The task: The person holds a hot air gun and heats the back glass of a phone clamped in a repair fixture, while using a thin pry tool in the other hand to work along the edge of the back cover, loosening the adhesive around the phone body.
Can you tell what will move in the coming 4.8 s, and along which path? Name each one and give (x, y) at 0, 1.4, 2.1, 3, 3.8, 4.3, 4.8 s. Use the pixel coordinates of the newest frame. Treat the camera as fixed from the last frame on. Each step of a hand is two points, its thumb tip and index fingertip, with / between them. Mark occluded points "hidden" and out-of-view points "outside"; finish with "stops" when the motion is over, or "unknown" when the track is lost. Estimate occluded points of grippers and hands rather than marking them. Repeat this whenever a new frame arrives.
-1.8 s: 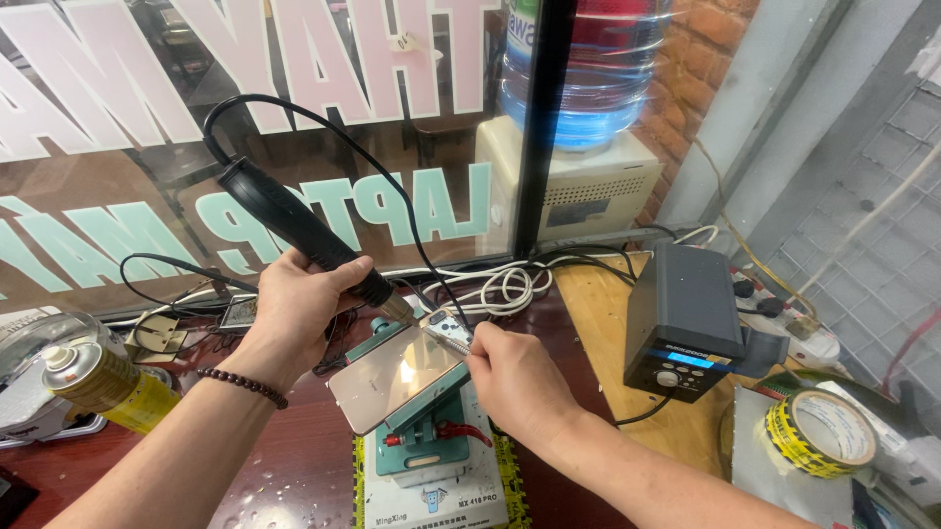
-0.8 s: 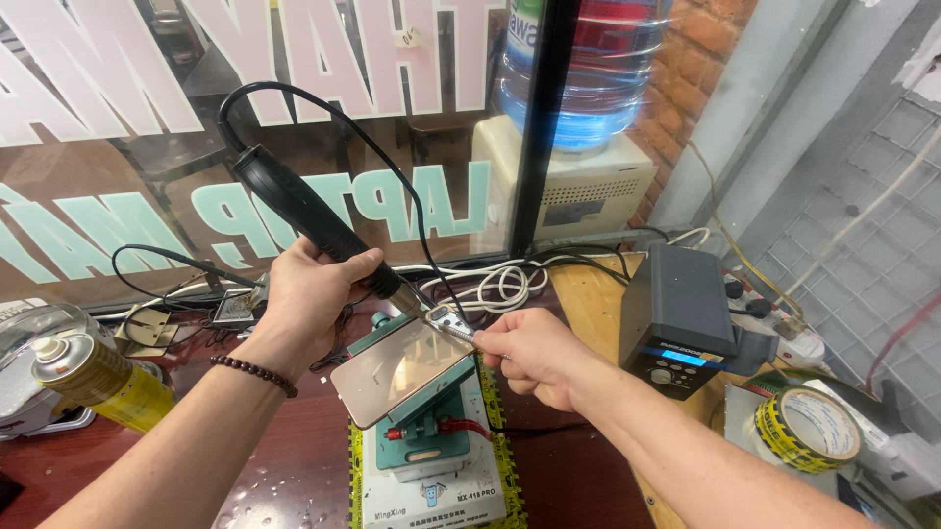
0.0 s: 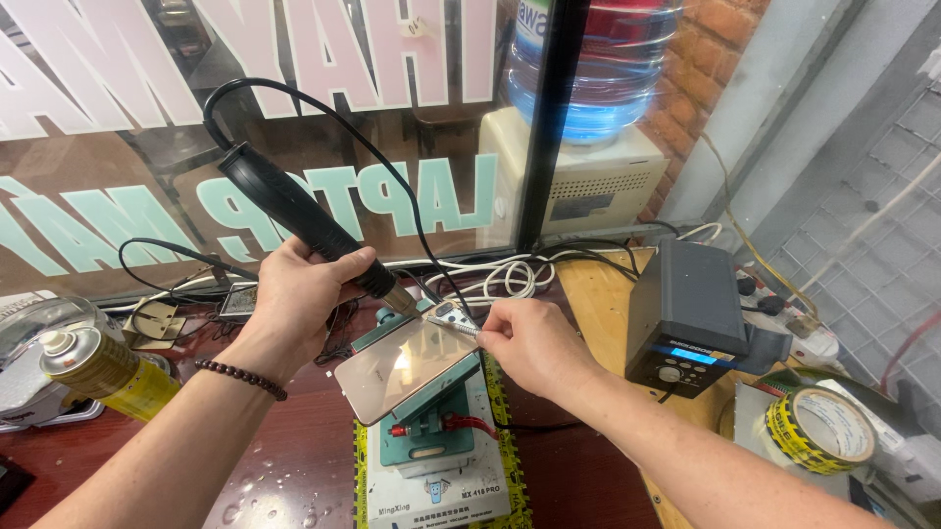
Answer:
thin metal pry tool: (470, 332) (478, 340) (474, 341) (481, 340) (490, 324) (493, 333) (493, 338)
right hand: (479, 336)/(492, 338) (492, 351)/(497, 351) (484, 350)/(490, 354) (496, 347)/(500, 348) (503, 333)/(505, 335) (508, 343)/(510, 340) (508, 345)/(507, 347)

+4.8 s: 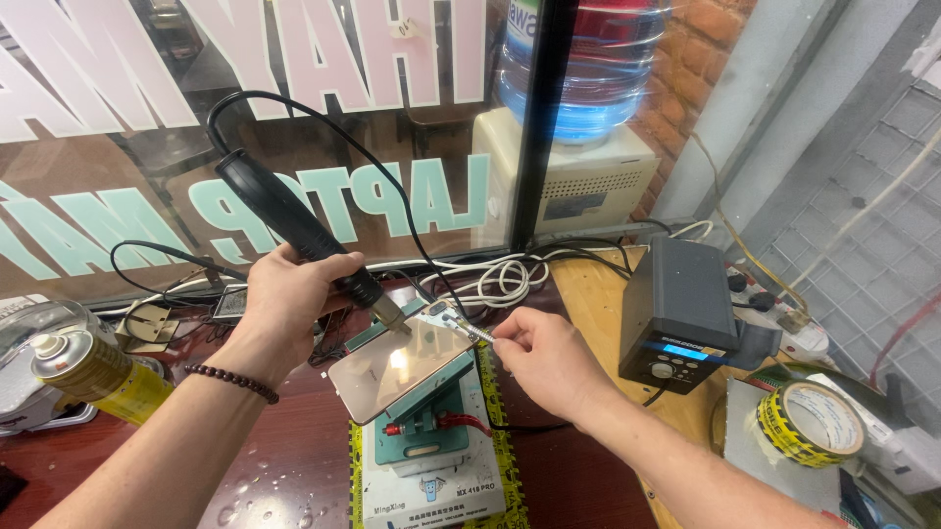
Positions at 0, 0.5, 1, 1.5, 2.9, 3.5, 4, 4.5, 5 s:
black hot air gun: (309, 237) (320, 247) (347, 243) (358, 241) (342, 239) (349, 240) (295, 239) (293, 248) (317, 220)
thin metal pry tool: (485, 336) (514, 340) (516, 329) (509, 325) (502, 320) (504, 322) (494, 299) (495, 394) (480, 334)
left hand: (355, 257)/(344, 253) (364, 266)/(354, 272) (395, 263)/(380, 262) (407, 263)/(395, 257) (391, 259)/(377, 254) (397, 267)/(383, 266) (344, 262)/(333, 257) (337, 271)/(327, 265) (362, 233)/(356, 232)
right hand: (499, 343)/(499, 345) (540, 349)/(539, 342) (541, 332)/(534, 328) (534, 326)/(529, 319) (522, 317)/(514, 312) (525, 321)/(521, 316) (514, 304)/(510, 294) (472, 419)/(503, 415) (491, 343)/(485, 328)

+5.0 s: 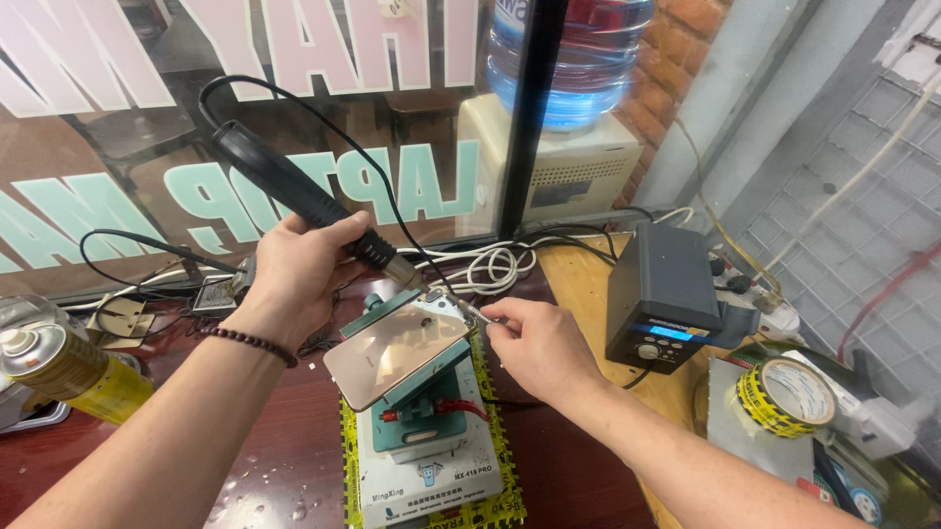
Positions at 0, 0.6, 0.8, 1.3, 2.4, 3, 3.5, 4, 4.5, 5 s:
black hot air gun: (315, 203) (365, 178) (369, 177) (373, 175) (380, 176) stops
left hand: (361, 216)/(354, 215) (405, 201)/(394, 197) (409, 200)/(400, 196) (414, 200)/(404, 197) stops

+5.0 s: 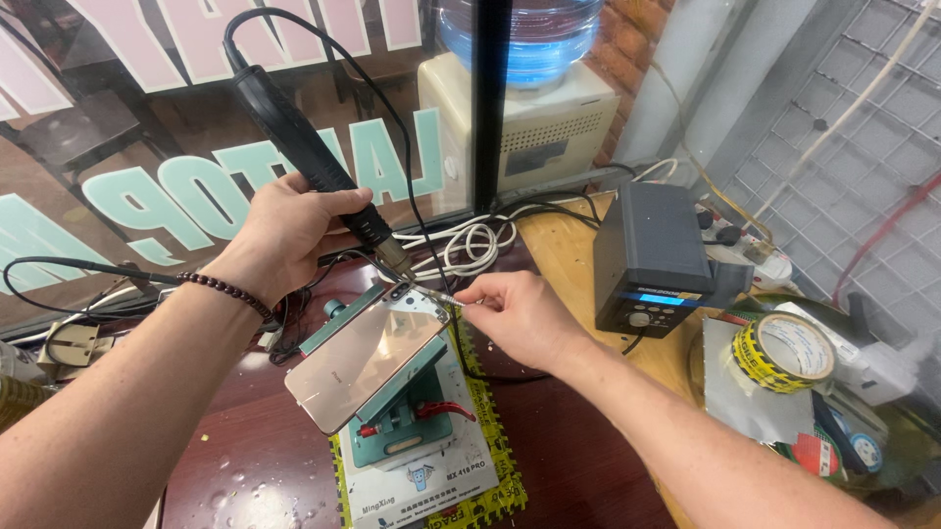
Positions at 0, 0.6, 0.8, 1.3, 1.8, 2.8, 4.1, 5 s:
black hot air gun: (321, 169) (318, 170) (315, 171) (294, 161) (292, 166) (295, 168) (272, 176) (294, 170)
thin metal pry tool: (451, 300) (454, 290) (454, 285) (455, 281) (456, 277) (452, 276) (494, 193) (468, 224)
left hand: (366, 192)/(358, 189) (363, 190)/(353, 189) (361, 192)/(352, 189) (346, 184)/(338, 179) (343, 189)/(333, 186) (344, 192)/(334, 191) (323, 195)/(314, 192) (344, 192)/(336, 188)
right hand: (467, 312)/(462, 305) (474, 290)/(468, 284) (475, 289)/(468, 285) (475, 288)/(469, 284) (477, 281)/(467, 278) (473, 277)/(464, 275) (474, 205)/(472, 211) (453, 221)/(451, 232)

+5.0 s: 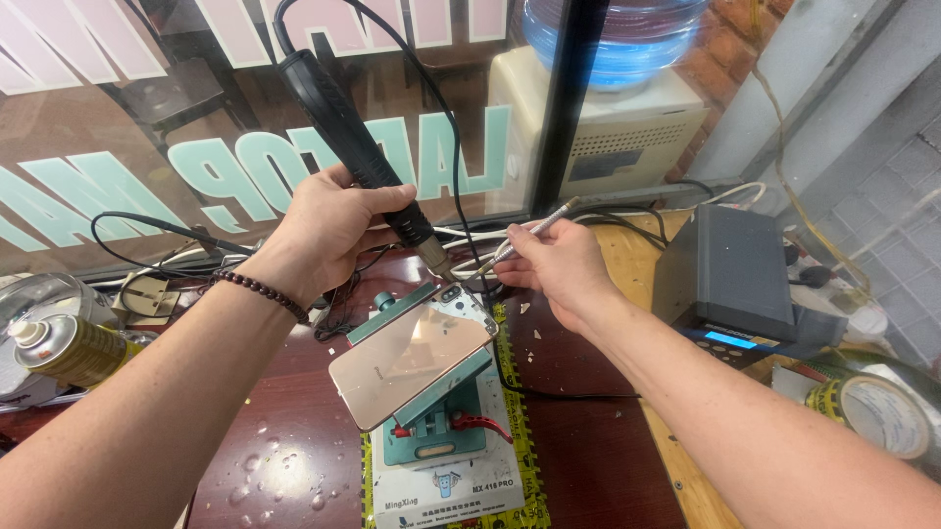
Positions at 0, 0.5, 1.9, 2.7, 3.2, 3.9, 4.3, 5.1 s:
black hot air gun: (362, 160) (368, 161) (374, 158) (304, 175) (372, 147) (381, 159) (381, 158) (371, 151)
thin metal pry tool: (529, 234) (521, 241) (531, 251) (547, 299) (508, 305) (491, 308) (491, 303) (495, 295)
left hand: (408, 189)/(401, 183) (411, 192)/(402, 186) (417, 189)/(410, 185) (350, 200)/(345, 193) (421, 172)/(409, 168) (425, 190)/(415, 179) (424, 191)/(415, 185) (415, 186)/(406, 180)
right hand: (514, 228)/(511, 240) (515, 229)/(513, 238) (521, 241)/(520, 246) (522, 284)/(503, 265) (524, 315)/(512, 307) (509, 318)/(497, 314) (505, 310)/(498, 304) (512, 303)/(507, 302)

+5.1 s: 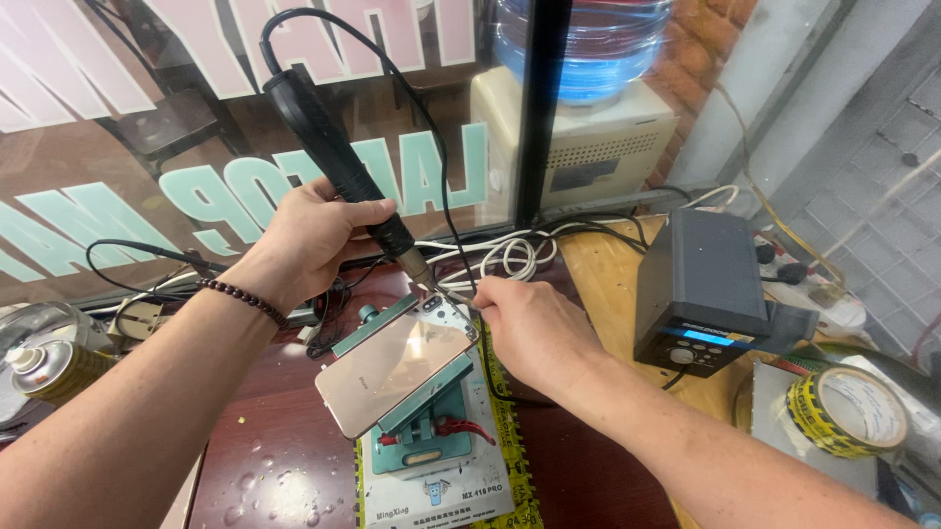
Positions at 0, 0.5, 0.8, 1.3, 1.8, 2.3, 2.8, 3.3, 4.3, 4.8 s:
black hot air gun: (346, 172) (345, 171) (346, 173) (347, 179) (348, 179) (346, 183) (325, 182) (294, 203) (315, 183) (316, 186)
thin metal pry tool: (469, 303) (465, 302) (465, 304) (462, 305) (463, 304) (463, 309) (469, 304) (429, 337) (392, 340) (396, 340)
left hand: (388, 203)/(380, 198) (388, 201)/(383, 198) (390, 205)/(383, 200) (391, 207)/(385, 202) (390, 207)/(384, 201) (387, 211)/(380, 204) (368, 212)/(361, 204) (342, 231)/(338, 223) (351, 218)/(354, 203) (354, 225)/(356, 210)
right hand: (485, 309)/(482, 309) (482, 306)/(474, 304) (485, 307)/(476, 305) (478, 313)/(474, 312) (486, 309)/(482, 312) (474, 314)/(474, 314) (482, 309)/(481, 307) (442, 351)/(438, 347) (401, 356)/(403, 353) (405, 354)/(407, 355)

